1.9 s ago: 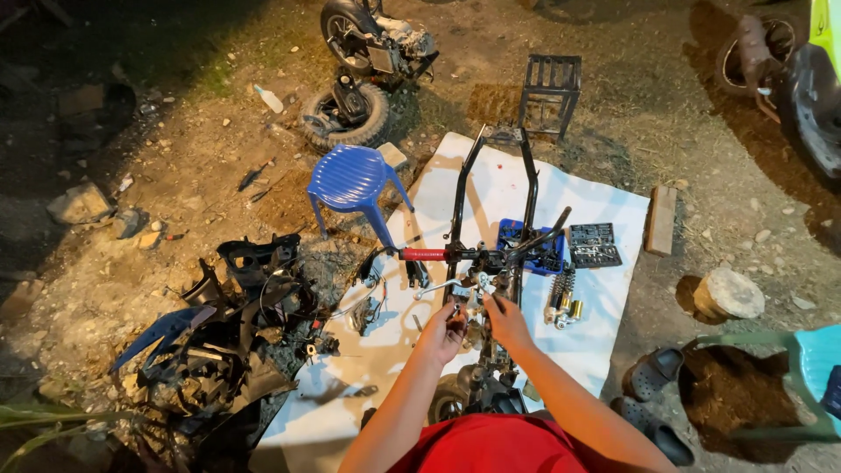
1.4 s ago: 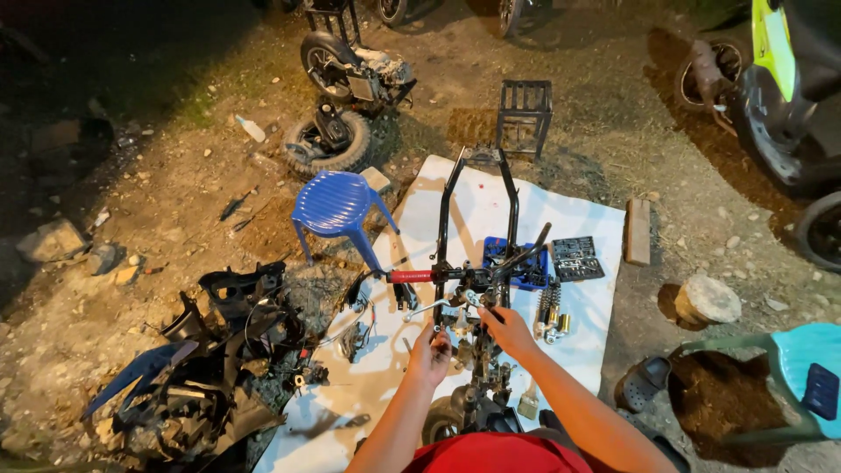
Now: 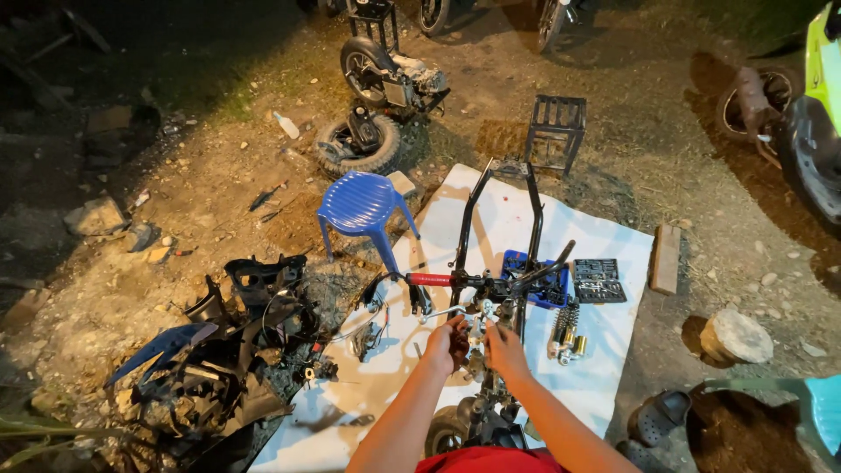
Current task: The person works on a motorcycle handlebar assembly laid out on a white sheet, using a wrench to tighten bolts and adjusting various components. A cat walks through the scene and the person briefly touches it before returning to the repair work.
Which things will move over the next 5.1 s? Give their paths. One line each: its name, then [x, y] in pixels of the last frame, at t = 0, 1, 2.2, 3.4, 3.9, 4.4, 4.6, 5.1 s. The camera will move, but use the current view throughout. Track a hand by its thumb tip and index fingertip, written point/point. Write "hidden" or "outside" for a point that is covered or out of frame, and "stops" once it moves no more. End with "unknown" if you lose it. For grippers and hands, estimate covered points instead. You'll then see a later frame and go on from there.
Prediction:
left hand: [456, 333]/[462, 316] [460, 322]/[463, 320] [459, 316]/[459, 317] stops
right hand: [488, 321]/[486, 343] [499, 321]/[512, 333] [489, 325]/[495, 335] [501, 306]/[512, 305] [494, 319]/[505, 319] [495, 327]/[499, 339] [488, 319]/[491, 332] [504, 314]/[508, 322]

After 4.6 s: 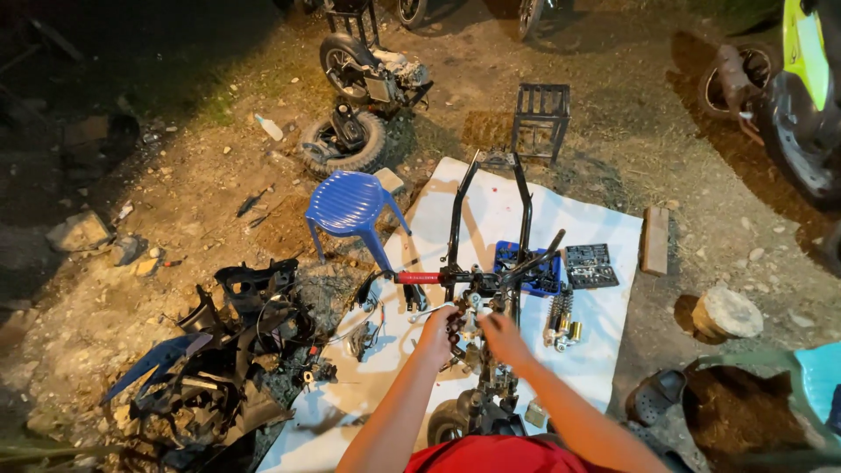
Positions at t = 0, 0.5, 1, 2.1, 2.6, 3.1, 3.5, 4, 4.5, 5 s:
metal ratchet wrench: [478, 313] [490, 304] [489, 295] [481, 313] [490, 293] [492, 302] [493, 298] [493, 293] [481, 309] [497, 301]
left hand: [452, 308]/[455, 313] [449, 308]/[452, 311] [450, 307]/[452, 308] [443, 296]/[457, 296] [442, 296]/[453, 305] [442, 292]/[452, 302] [442, 296]/[455, 297] [444, 296]/[454, 297] [445, 297]/[459, 306] [445, 301]/[454, 300]
right hand: [478, 315]/[482, 326] [494, 308]/[498, 316] [495, 293]/[507, 299] [485, 320]/[484, 334] [498, 291]/[512, 303] [497, 306]/[503, 321] [500, 301]/[500, 307] [501, 289]/[512, 303] [483, 317]/[480, 338] [503, 301]/[510, 312]

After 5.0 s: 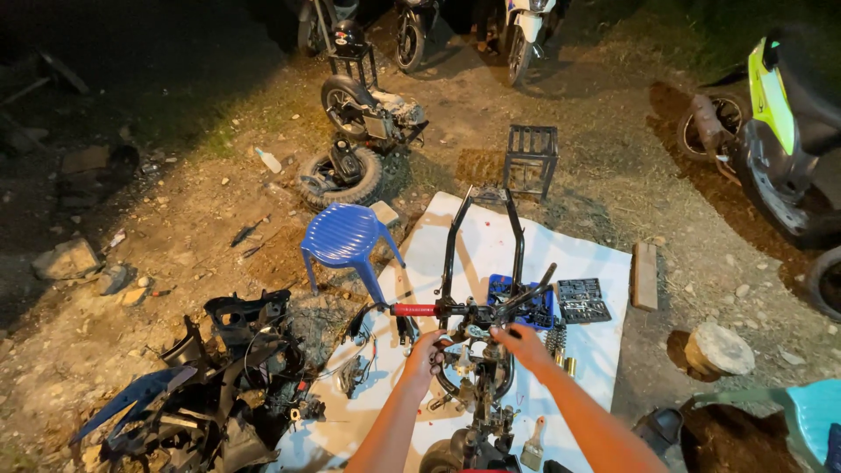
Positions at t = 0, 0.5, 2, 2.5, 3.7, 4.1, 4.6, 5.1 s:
metal ratchet wrench: [486, 334] [485, 337] [486, 342] [472, 349] [486, 340] [481, 347] [482, 339] [475, 348]
right hand: [492, 334]/[500, 346] [493, 339]/[507, 355] [493, 347]/[504, 363] [470, 363]/[480, 375] [496, 352]/[498, 347] [485, 365]/[492, 366] [491, 351]/[496, 346] [475, 364]/[483, 368]

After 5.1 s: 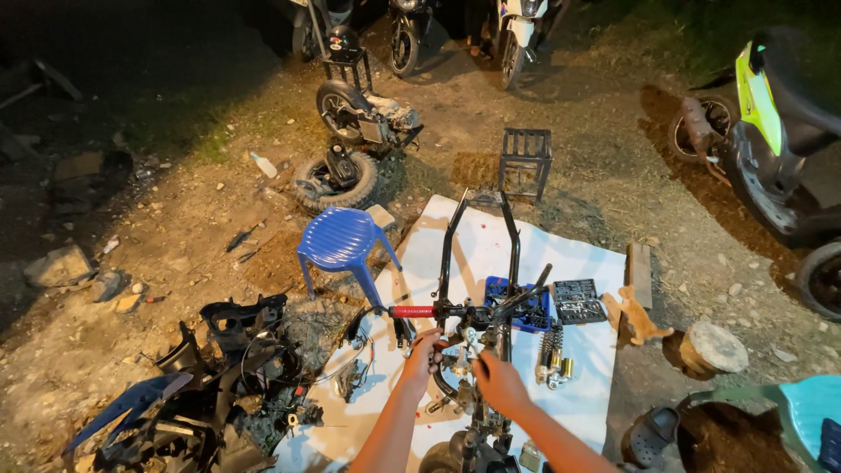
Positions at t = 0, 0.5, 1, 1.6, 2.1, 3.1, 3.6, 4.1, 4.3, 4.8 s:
right hand: [474, 362]/[482, 367] [493, 341]/[497, 334] [472, 360]/[479, 360] [494, 339]/[497, 333] [490, 350]/[497, 350] [495, 339]/[500, 334] [467, 356]/[480, 367] [496, 341]/[499, 335] [471, 360]/[480, 364] [497, 340]/[501, 336]

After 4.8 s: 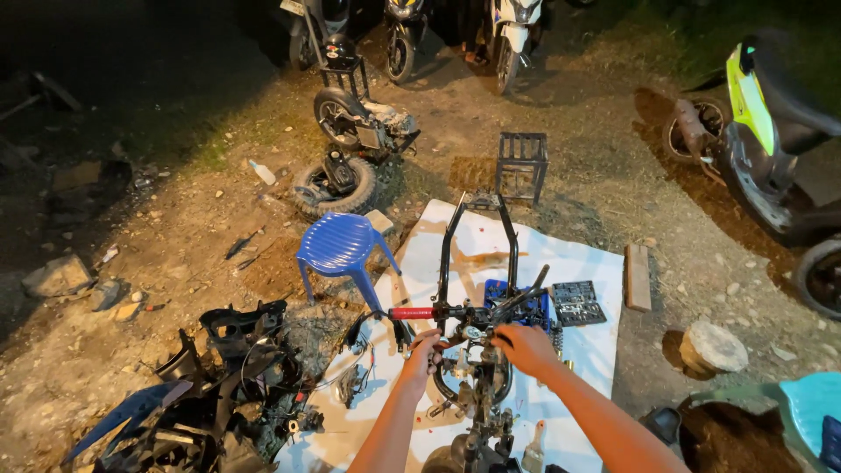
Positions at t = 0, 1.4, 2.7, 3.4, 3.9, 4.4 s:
metal ratchet wrench: [482, 336] [471, 348] [482, 342] [481, 338] [472, 350] [468, 338]
right hand: [494, 340]/[498, 337] [467, 362]/[476, 368] [491, 348]/[496, 341] [492, 342]/[496, 335] [476, 348]/[473, 357] [470, 334]/[473, 355]

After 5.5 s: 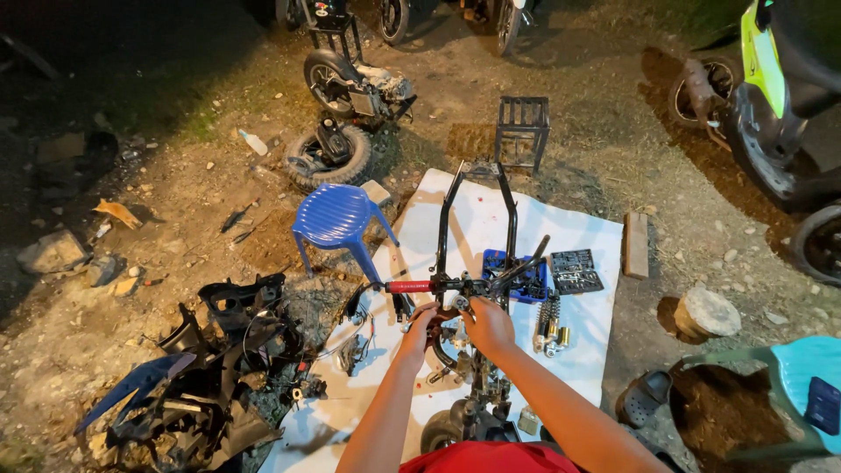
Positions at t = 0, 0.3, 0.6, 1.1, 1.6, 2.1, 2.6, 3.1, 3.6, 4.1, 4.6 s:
metal ratchet wrench: [464, 305] [463, 305] [460, 305] [494, 299] [510, 307] [532, 306] [535, 312] [536, 311] [548, 319] [564, 330] [588, 355]
left hand: [432, 311]/[438, 305] [434, 311]/[440, 305] [432, 313]/[439, 306] [434, 312]/[439, 306] [430, 328]/[441, 335] [485, 328]/[487, 326] [495, 321]/[490, 322] [500, 317]/[493, 314] [519, 321]/[515, 310] [538, 325]/[532, 321] [562, 350]/[554, 356]
right hand: [462, 312]/[472, 312] [457, 312]/[469, 308] [465, 313]/[466, 305] [481, 303]/[481, 305] [512, 305]/[512, 299] [509, 311]/[508, 304] [510, 317]/[511, 307] [516, 315]/[512, 309] [525, 327]/[521, 316] [539, 333]/[537, 327] [575, 355]/[568, 364]

